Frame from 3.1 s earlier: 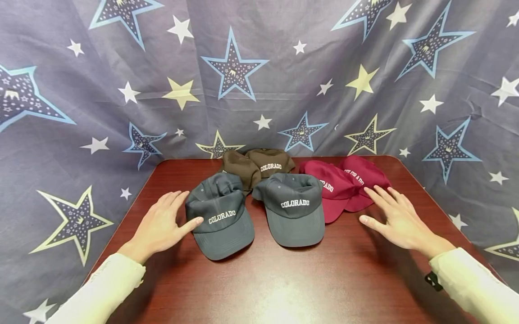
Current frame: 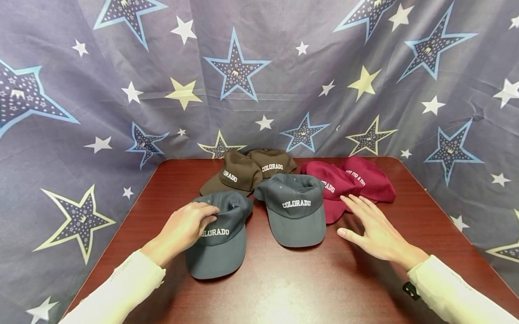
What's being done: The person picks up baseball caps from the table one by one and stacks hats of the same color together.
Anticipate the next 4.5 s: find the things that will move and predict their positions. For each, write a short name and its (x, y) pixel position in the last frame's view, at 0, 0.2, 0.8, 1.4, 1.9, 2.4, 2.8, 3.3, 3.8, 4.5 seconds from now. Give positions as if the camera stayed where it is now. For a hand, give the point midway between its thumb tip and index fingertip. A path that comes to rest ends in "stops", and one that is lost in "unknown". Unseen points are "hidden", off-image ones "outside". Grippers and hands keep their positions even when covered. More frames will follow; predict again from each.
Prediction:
dark gray Colorado cap: (218, 234) (214, 241) (206, 259) (202, 260) (202, 270) stops
left hand: (212, 215) (210, 220) (202, 236) (200, 236) (209, 231) (232, 216) (255, 209) (280, 197) (295, 197) (289, 197)

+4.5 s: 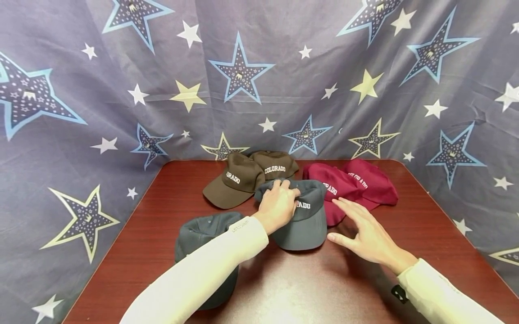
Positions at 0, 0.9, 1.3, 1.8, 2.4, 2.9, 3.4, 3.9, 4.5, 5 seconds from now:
dark gray Colorado cap: (296, 212) (284, 203) (266, 201) (241, 211) (215, 221) (209, 232) (208, 243) (208, 249) (209, 254) (209, 254)
left hand: (292, 198) (275, 187) (257, 183) (236, 191) (210, 199) (199, 212) (199, 225) (202, 231) stops

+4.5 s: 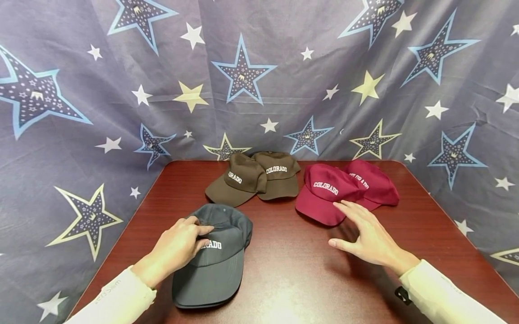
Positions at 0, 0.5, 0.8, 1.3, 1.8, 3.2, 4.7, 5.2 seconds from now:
left hand: (205, 233) (205, 233) (205, 234) (207, 236) (210, 225) (237, 172) (235, 178) (233, 176)

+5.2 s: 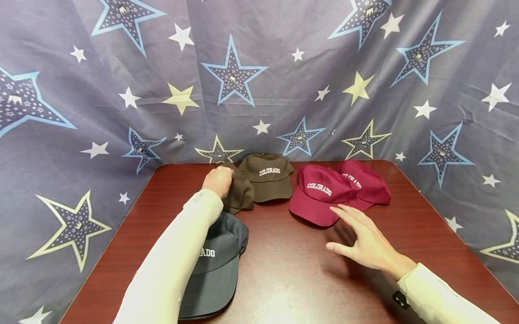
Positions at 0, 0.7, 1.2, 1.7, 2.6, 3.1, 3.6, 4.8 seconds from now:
brown Colorado cap: (234, 190) (239, 173) (256, 177) (268, 201) (288, 247) (287, 259) stops
left hand: (225, 179) (228, 156) (244, 157) (260, 177) (283, 217) (287, 230) (286, 229) (271, 187)
right hand: (321, 226) (321, 225) (324, 224) (328, 220) (333, 218) stops

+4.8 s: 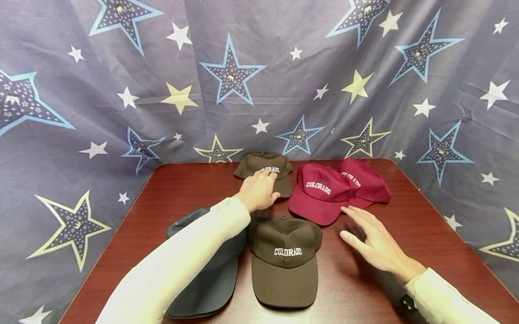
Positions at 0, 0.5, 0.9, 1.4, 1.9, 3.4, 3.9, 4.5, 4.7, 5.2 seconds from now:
brown Colorado cap: (266, 170) (266, 170) (266, 170) (268, 173) (267, 174) (266, 179) (271, 171) (277, 173) (278, 178) (284, 199)
left hand: (270, 186) (270, 176) (267, 174) (269, 174) (267, 177) (259, 165) (266, 154) (272, 155) (274, 160) (283, 179)

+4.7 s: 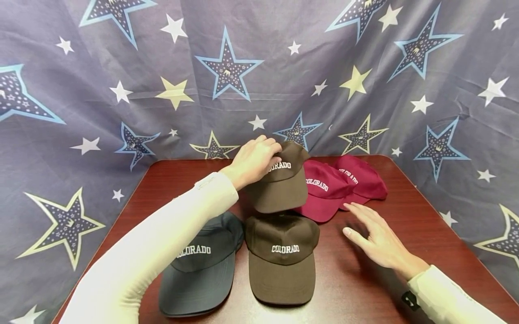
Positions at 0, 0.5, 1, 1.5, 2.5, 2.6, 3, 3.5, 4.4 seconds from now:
brown Colorado cap: (277, 176) (282, 198) (284, 220) (284, 234) (285, 251) stops
left hand: (272, 157) (281, 177) (281, 199) (279, 212) (283, 230) stops
right hand: (336, 217) (338, 218) (338, 219) (331, 216) (317, 207) (316, 205) (314, 198) (313, 194) (313, 192)

